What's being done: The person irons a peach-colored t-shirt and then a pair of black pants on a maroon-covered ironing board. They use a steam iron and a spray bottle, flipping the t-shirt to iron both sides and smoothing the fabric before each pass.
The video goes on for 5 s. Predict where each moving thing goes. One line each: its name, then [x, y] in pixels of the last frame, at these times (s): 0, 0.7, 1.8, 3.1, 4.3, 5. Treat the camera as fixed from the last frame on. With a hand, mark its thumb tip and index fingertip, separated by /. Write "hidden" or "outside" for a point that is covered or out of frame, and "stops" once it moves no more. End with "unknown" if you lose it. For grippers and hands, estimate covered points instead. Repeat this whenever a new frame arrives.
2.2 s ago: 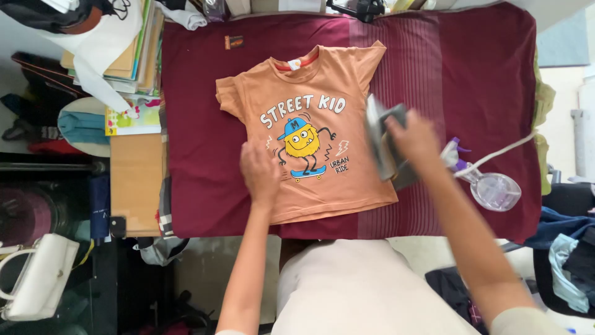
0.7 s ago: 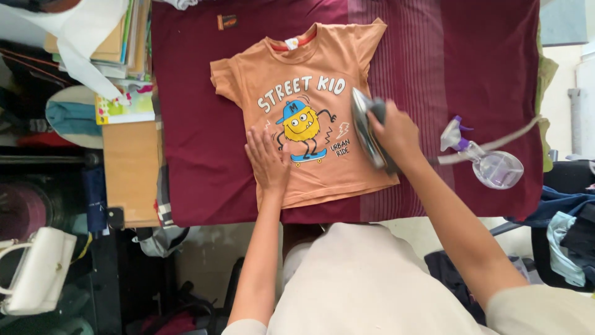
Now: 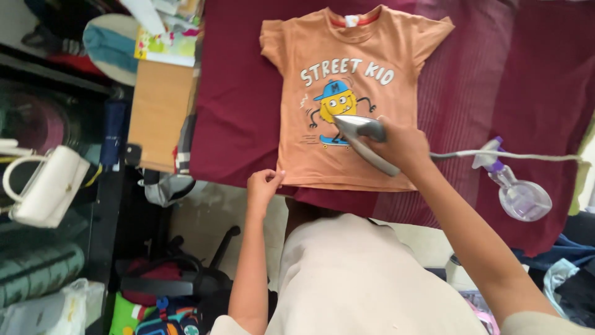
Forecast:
peach printed t-shirt: [349, 104] [344, 102] [308, 84] [321, 88] [310, 76] [313, 71]
grey steam iron: [367, 141] [324, 165] [262, 110] [288, 136] [262, 52] [272, 21]
left hand: [283, 171]/[280, 178] [273, 177]/[274, 178] [233, 24]/[231, 29] [260, 170]/[259, 175] [253, 10]/[247, 17] [235, 19]/[233, 22]
right hand: [365, 141]/[378, 134] [315, 154]/[327, 146] [258, 97]/[278, 93] [282, 142]/[291, 137] [265, 34]/[280, 42] [266, 5]/[284, 10]

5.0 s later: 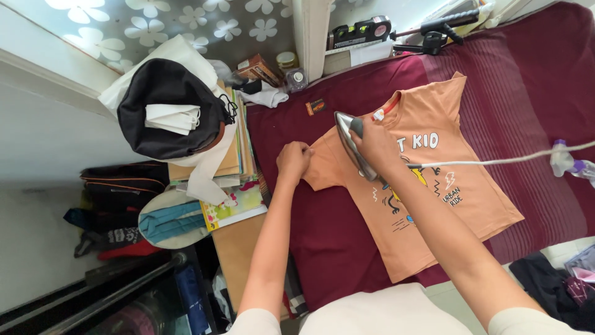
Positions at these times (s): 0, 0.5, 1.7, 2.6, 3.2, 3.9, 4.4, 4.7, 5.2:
peach printed t-shirt: [420, 175] [410, 178] [413, 173] [410, 185] [406, 188] stops
grey steam iron: [359, 146] [355, 189] [353, 149] [318, 165] [324, 163] [335, 171] [325, 168] [316, 171] [318, 191]
left hand: [311, 152]/[308, 155] [348, 119]/[338, 113] [312, 160]/[307, 165] [331, 191]/[325, 187] [297, 183]/[299, 189] [290, 177]/[289, 182] [329, 193]/[328, 214] [326, 203]/[334, 204] [317, 212]/[324, 218]
right hand: [350, 136]/[365, 131] [344, 179]/[360, 175] [344, 135]/[359, 132] [310, 159]/[320, 146] [316, 158]/[327, 145] [337, 183]/[339, 170] [324, 173]/[327, 161] [308, 177]/[319, 165] [307, 192]/[311, 177]

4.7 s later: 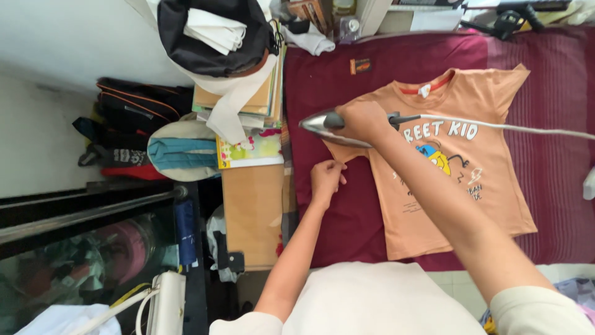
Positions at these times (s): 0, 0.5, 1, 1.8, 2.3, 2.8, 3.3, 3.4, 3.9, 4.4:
peach printed t-shirt: [443, 160] [443, 160] [443, 160] [443, 160] [443, 160] [450, 164] [399, 170] [393, 175] [378, 205] [363, 199]
grey steam iron: [342, 128] [339, 149] [357, 178] [368, 166] [398, 156] [531, 131] [560, 135] stops
left hand: [339, 166]/[346, 168] [328, 173]/[332, 180] [309, 129]/[306, 128] [320, 124]/[317, 113] [330, 120]/[319, 105] [326, 121]/[313, 127] [285, 160]/[276, 164] [277, 165]/[269, 169] [403, 180]/[408, 156] [405, 173]/[407, 147]
right hand: [329, 134]/[344, 124] [324, 148]/[332, 135] [353, 161]/[371, 161] [368, 144]/[380, 142] [394, 137]/[405, 134] [527, 114]/[562, 107] [462, 198]/[473, 194] [455, 212]/[454, 207] [436, 146]/[439, 159] [499, 138]/[512, 128]

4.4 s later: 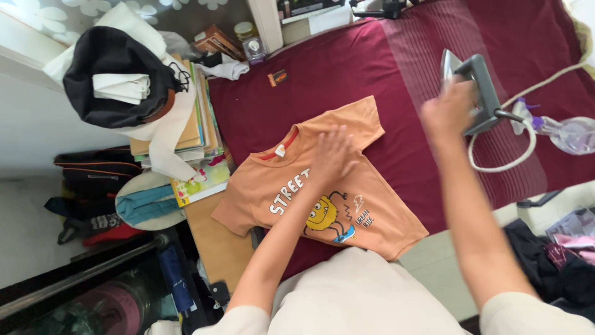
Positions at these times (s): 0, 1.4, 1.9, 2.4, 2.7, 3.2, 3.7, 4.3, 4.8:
peach printed t-shirt: [321, 194] [321, 194] [321, 194] [321, 194] [321, 194] [321, 194] [307, 203] [311, 8] [404, 127]
grey steam iron: [472, 93] [327, 123] [332, 127] [351, 122] [351, 119] [415, 105] [485, 109] stops
left hand: [353, 163]/[348, 137] [292, 158]/[272, 146] [290, 156]/[276, 145] [290, 160]/[274, 150] [290, 160]/[274, 150] [291, 145]/[271, 133] [314, 124]/[306, 123] outside [328, 197]/[330, 196]
right hand: [441, 103]/[450, 91] [326, 134]/[340, 120] [323, 131]/[336, 114] [348, 137]/[362, 120] [347, 134]/[360, 116] [403, 105]/[429, 98] [375, 217]/[385, 197] [540, 15]/[540, 10] [482, 156]/[475, 152]

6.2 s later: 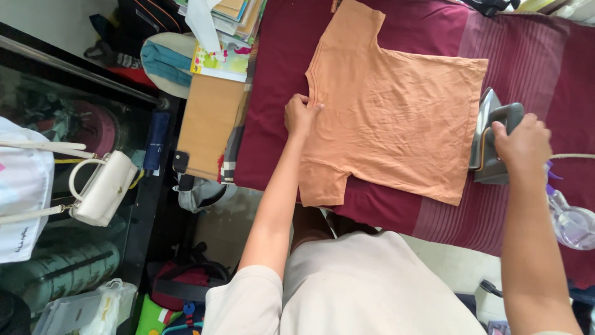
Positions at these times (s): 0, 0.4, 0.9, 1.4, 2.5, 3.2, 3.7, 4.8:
peach printed t-shirt: [390, 119] [389, 115] [386, 119] [383, 112] [363, 117] [354, 110] [360, 116] [385, 114]
grey steam iron: [496, 138] [494, 135] [495, 140] [354, 176] [306, 180] [329, 206] [381, 164] [426, 182]
left hand: [322, 105]/[308, 102] [318, 101]/[308, 97] [313, 97]/[306, 98] [279, 124]/[277, 137] [293, 205]/[295, 209] [251, 178]/[256, 180] [284, 159]/[280, 165] [294, 158]/[292, 163]
right hand: [494, 124]/[528, 121] [497, 119]/[517, 121] [495, 125]/[508, 127] [351, 173]/[362, 168] [282, 179]/[304, 179] [309, 211]/[319, 209] [364, 174]/[380, 164] [420, 182]/[435, 174]

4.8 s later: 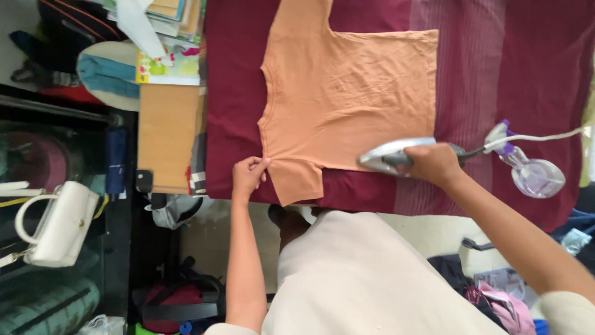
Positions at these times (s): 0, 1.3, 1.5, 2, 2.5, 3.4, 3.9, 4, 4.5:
peach printed t-shirt: [350, 99] [345, 98] [343, 97] [349, 97] [351, 99] [347, 104] [344, 106] [343, 107] [330, 93]
grey steam iron: [402, 158] [301, 137] [296, 134] [411, 141] [331, 130] [357, 124] [350, 130] [318, 130] [267, 87]
left hand: [268, 158]/[266, 164] [263, 163]/[264, 170] [263, 162]/[264, 170] [261, 128]/[254, 129] [257, 123]/[255, 127] [254, 126]/[253, 129] [254, 97]/[248, 102] [258, 81]/[250, 85] [243, 72]/[241, 80]
right hand: [396, 160]/[408, 150] [293, 144]/[303, 133] [289, 139]/[299, 127] [403, 144]/[417, 132] [325, 133]/[336, 123] [348, 127]/[365, 116] [344, 123]/[362, 119] [314, 119]/[328, 115] [260, 69]/[277, 70]

